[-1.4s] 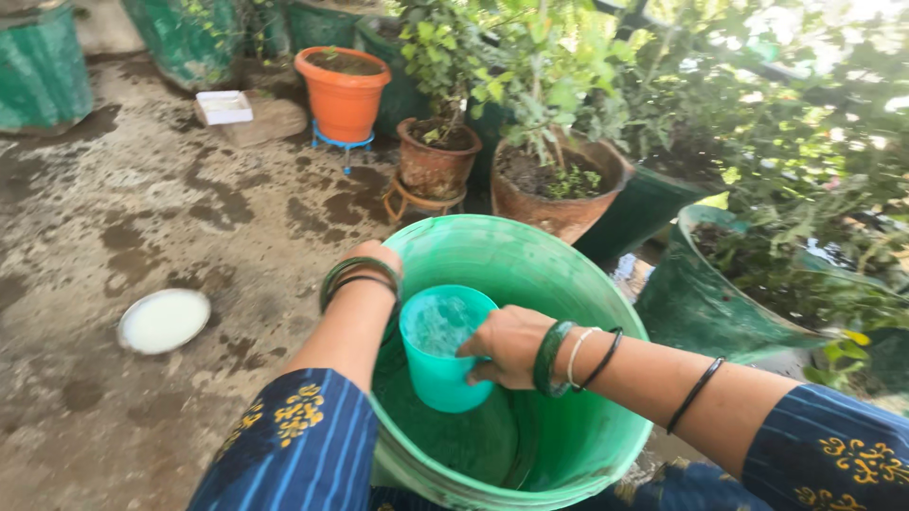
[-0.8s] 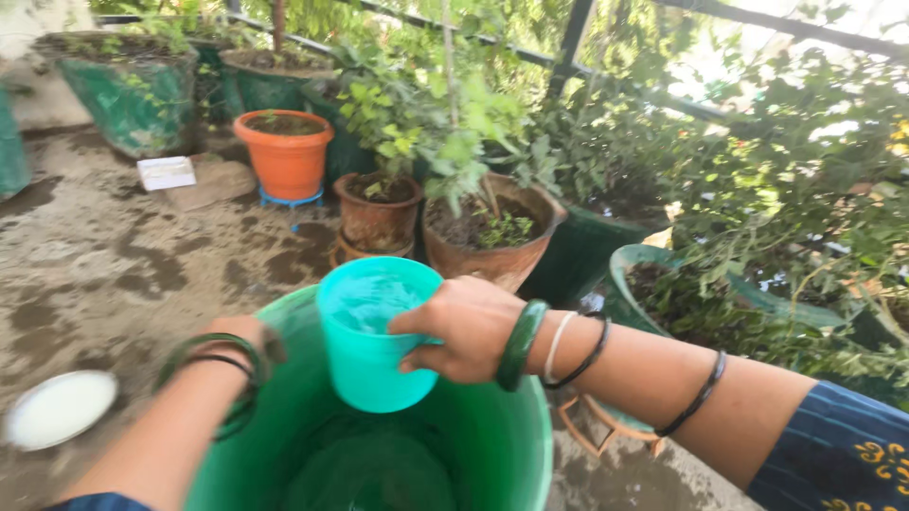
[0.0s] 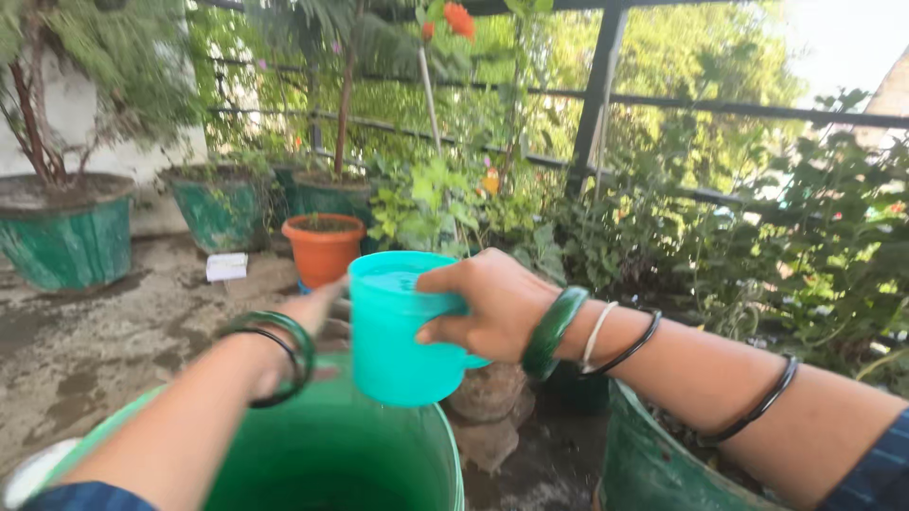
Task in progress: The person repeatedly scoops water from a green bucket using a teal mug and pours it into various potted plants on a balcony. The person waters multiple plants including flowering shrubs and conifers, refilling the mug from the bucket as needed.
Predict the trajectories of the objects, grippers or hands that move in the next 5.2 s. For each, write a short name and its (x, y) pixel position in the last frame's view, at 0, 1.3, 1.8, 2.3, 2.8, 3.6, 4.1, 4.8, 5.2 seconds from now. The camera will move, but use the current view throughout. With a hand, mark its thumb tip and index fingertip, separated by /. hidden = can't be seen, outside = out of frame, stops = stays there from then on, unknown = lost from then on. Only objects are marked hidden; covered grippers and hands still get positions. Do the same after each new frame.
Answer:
teal plastic mug: (406, 328) (498, 269) (477, 275) (484, 272) (485, 271) stops
left hand: (350, 275)/(363, 313) (459, 210)/(488, 246) (447, 239)/(463, 265) (464, 245)/(464, 267) (464, 249)/(454, 276) (459, 252)/(446, 270) (464, 256)/(449, 276) stops
right hand: (432, 340)/(424, 293) (509, 275)/(510, 252) (501, 272)/(510, 268) (509, 266)/(513, 271) (505, 266)/(514, 267) (495, 259)/(512, 248) stops

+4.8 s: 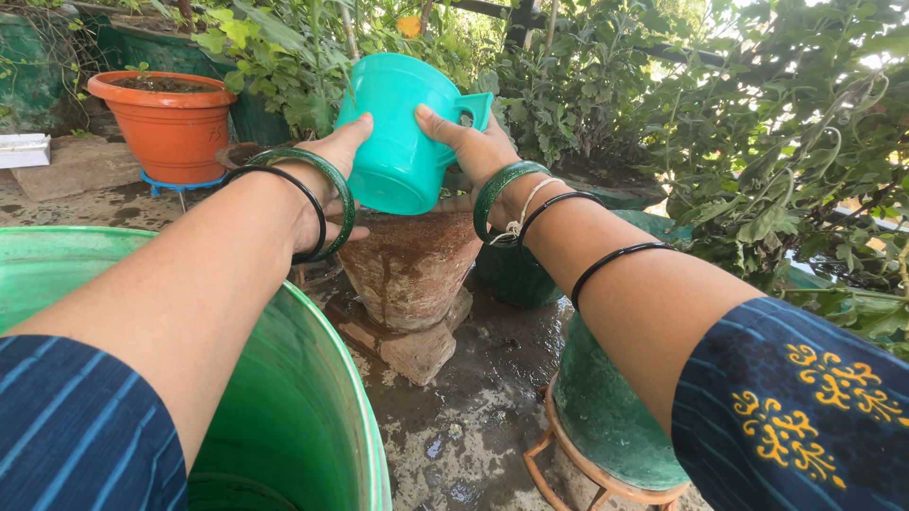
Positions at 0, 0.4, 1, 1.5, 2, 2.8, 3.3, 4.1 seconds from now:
teal plastic mug: (398, 133) (400, 134) (411, 140) (413, 141) (422, 143) (422, 149) (421, 145) (424, 140)
left hand: (371, 118)/(355, 150) (375, 119)/(358, 152) (381, 125)/(362, 158) (381, 126)/(366, 153) (385, 133)/(366, 145) (362, 139)/(361, 125) (354, 142)/(362, 126) (381, 170)/(367, 144)
right hand: (420, 109)/(449, 103) (421, 110)/(450, 106) (433, 115)/(457, 119) (435, 119)/(458, 123) (451, 123)/(465, 136) (470, 122)/(471, 156) (474, 121)/(470, 152) (482, 117)/(472, 152)

